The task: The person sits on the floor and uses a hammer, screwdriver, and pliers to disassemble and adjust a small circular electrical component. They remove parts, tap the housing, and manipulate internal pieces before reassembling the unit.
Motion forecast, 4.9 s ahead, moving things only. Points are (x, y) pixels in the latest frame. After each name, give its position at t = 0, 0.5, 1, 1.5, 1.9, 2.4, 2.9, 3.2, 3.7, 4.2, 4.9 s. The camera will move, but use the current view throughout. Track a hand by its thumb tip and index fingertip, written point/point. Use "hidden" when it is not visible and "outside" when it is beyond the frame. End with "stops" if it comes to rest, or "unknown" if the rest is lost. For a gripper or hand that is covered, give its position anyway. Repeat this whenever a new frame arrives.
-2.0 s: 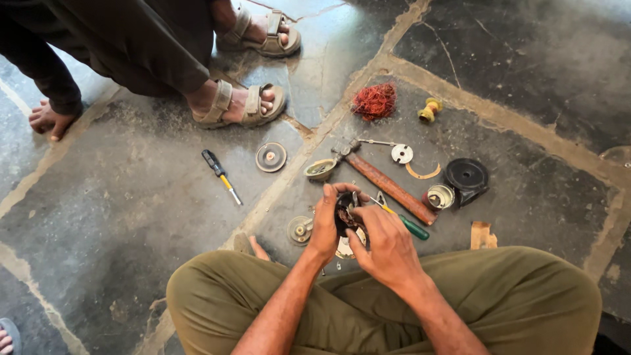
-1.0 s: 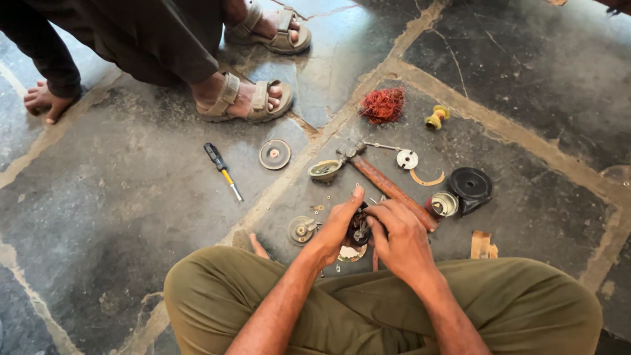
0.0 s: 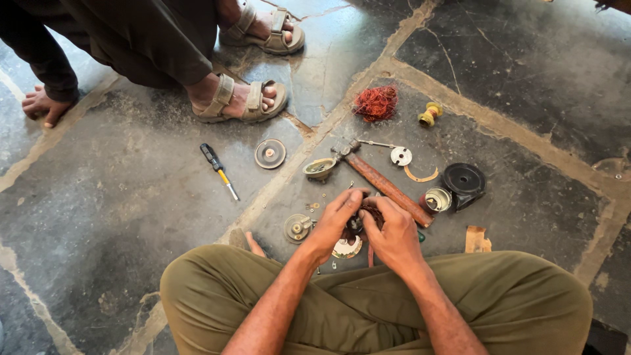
black round housing: (359, 219) (357, 219) (362, 221) (364, 219) (365, 214) (367, 220) (366, 221) (366, 210) (358, 208) stops
left hand: (355, 194)/(370, 200) (349, 190)/(362, 230) (355, 194)/(355, 227) (352, 183)/(366, 226) (350, 188)/(355, 220) (361, 193)/(364, 213) (365, 196)/(371, 213) (366, 195)/(369, 199) (350, 188)/(363, 198) (344, 193)/(368, 200) (355, 203)/(365, 195)
right hand: (363, 212)/(365, 203) (362, 210)/(366, 207) (359, 223)/(365, 218) (372, 210)/(372, 212) (367, 212)/(371, 215) (366, 223)/(369, 215) (373, 216)/(370, 208) (371, 214)/(373, 211) (364, 209)/(361, 203) (385, 201)/(385, 202) (357, 224)/(364, 212)

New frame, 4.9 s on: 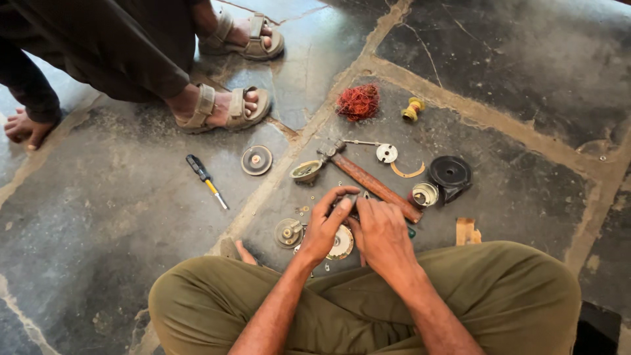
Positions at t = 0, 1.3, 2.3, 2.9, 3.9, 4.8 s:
black round housing: (349, 209) (346, 215) (362, 220) (346, 218) stops
dark copper coil wire: hidden (345, 223) (347, 266) (345, 249) (351, 254) (341, 254)
left hand: (346, 201)/(355, 193) (330, 198)/(351, 194) (349, 205)/(365, 206) (330, 195)/(353, 198) (328, 194)/(355, 207) (325, 191)/(350, 214)
right hand: (348, 222)/(355, 210) (344, 232)/(349, 209) (365, 218)/(374, 221) (346, 223)/(349, 212) (350, 225)/(349, 208) (355, 218)/(360, 213)

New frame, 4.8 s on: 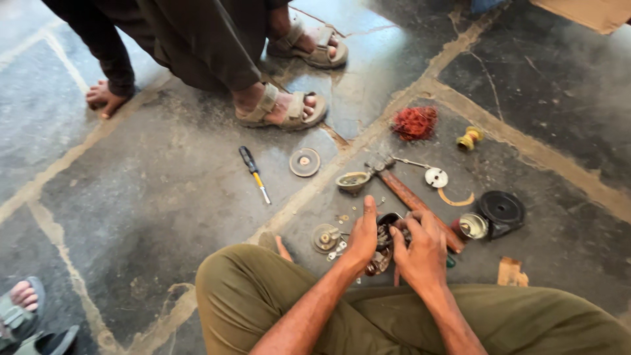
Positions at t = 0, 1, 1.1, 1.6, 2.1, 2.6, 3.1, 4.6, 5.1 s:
black round housing: (388, 230) (393, 231) (390, 227) (377, 221) (384, 227) (389, 231) (381, 230) (389, 233) (396, 230)
dark copper coil wire: (376, 264) (387, 253) (384, 249) hidden hidden hidden (379, 263) (395, 271) (397, 253)
left hand: (368, 200)/(388, 227) (375, 207)/(396, 217) (369, 203)/(393, 215) (351, 199)/(380, 211) (363, 206)/(387, 213) (373, 207)/(393, 223) (347, 202)/(386, 219) (386, 213)/(395, 207) (385, 210)/(396, 210)
right hand: (395, 231)/(401, 226) (394, 236)/(408, 238) (390, 238)/(403, 234) (385, 239)/(386, 231) (386, 235)/(390, 226) (393, 229)/(400, 222) (392, 235)/(399, 229) (395, 235)/(393, 234) (384, 240)/(391, 231)

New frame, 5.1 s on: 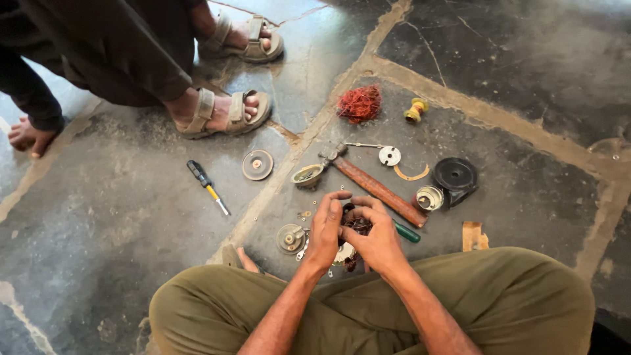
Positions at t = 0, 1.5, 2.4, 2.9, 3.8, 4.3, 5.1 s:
black round housing: (351, 219) (347, 224) (346, 225) (347, 228) (321, 198) (314, 194) (339, 196)
red-handled pliers: (366, 264) (366, 264) (366, 264) (366, 264) (366, 264) (354, 223) (287, 252)
dark copper coil wire: (355, 242) (343, 257) (344, 255) (343, 259) (332, 221) (332, 211) (342, 228)
left hand: (334, 201)/(348, 198) (328, 200)/(351, 206) (328, 197)/(359, 216) (334, 197)/(354, 223) (323, 191)/(326, 187) (330, 194)/(318, 182) (350, 205)/(344, 187)
right hand: (341, 230)/(346, 220) (346, 223)/(346, 216) (350, 224)/(347, 211) (349, 221)/(353, 213) (387, 206)/(397, 204) (363, 233)/(386, 207) (400, 219)/(389, 196)

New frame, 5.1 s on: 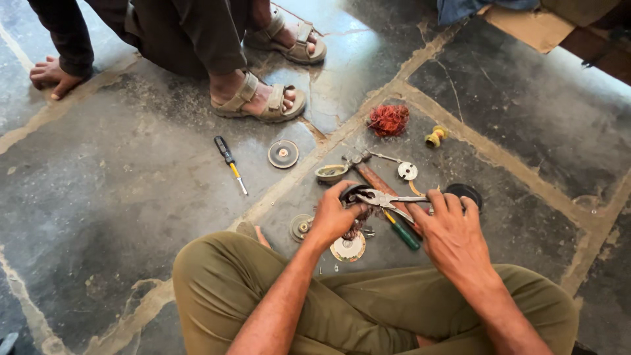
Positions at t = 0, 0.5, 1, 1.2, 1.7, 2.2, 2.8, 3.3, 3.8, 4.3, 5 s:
black round housing: (355, 196) (360, 196) (351, 196) (319, 172) (343, 189) (365, 209) (339, 191) (356, 198) (364, 201) (363, 225) (355, 199)
red-handled pliers: (388, 202) (390, 206) (381, 232) (380, 256) (380, 229) (376, 229) stops
dark copper coil wire: (353, 227) (359, 225) (342, 204) (336, 196) (354, 211) (354, 244) (357, 212) (363, 217) hidden hidden (357, 228)
left hand: (364, 206)/(361, 189) (364, 206)/(364, 188) (350, 193)/(352, 176) (331, 176)/(323, 168) (322, 172)/(351, 179) (358, 191)/(370, 198) (325, 172)/(345, 184) (346, 184)/(362, 192) (365, 202)/(357, 191) (357, 189)/(353, 190) (346, 188)/(353, 192)
right hand: (417, 223)/(410, 201) (429, 226)/(427, 217) (404, 277)/(401, 293) (400, 307)/(395, 317) (375, 241)/(392, 234) (366, 214)/(367, 206) (444, 214)/(437, 209) (386, 214)/(401, 191) (345, 221)/(344, 208) (339, 228)/(345, 205) (354, 231)/(385, 182)

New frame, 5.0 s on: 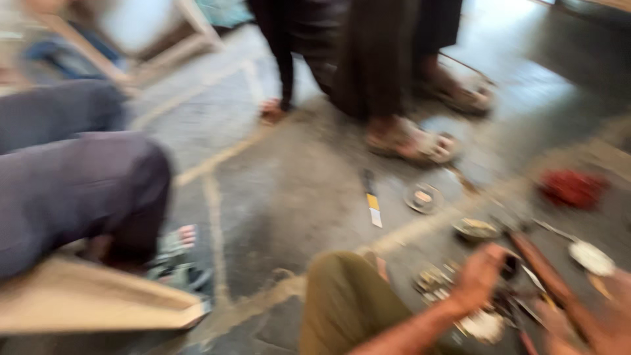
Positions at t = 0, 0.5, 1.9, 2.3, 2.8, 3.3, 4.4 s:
black round housing: (507, 266) (510, 275) (500, 288) (516, 293) (512, 286) (502, 280) (509, 281)
dark copper coil wire: (501, 298) (507, 298) (508, 352) (531, 340) (522, 305) hidden (505, 300)
left hand: (497, 250)/(506, 257) (496, 253)/(519, 261) (483, 254)/(512, 271) (508, 268)/(532, 278) (476, 252)/(518, 265) (471, 244)/(514, 260) (494, 257)/(516, 265)
right hand: (495, 299)/(549, 258) (520, 309)/(537, 301) (507, 324)/(489, 314) (540, 321)/(523, 313) (502, 314)/(525, 293) (509, 308)/(512, 303) (549, 317)/(563, 297)

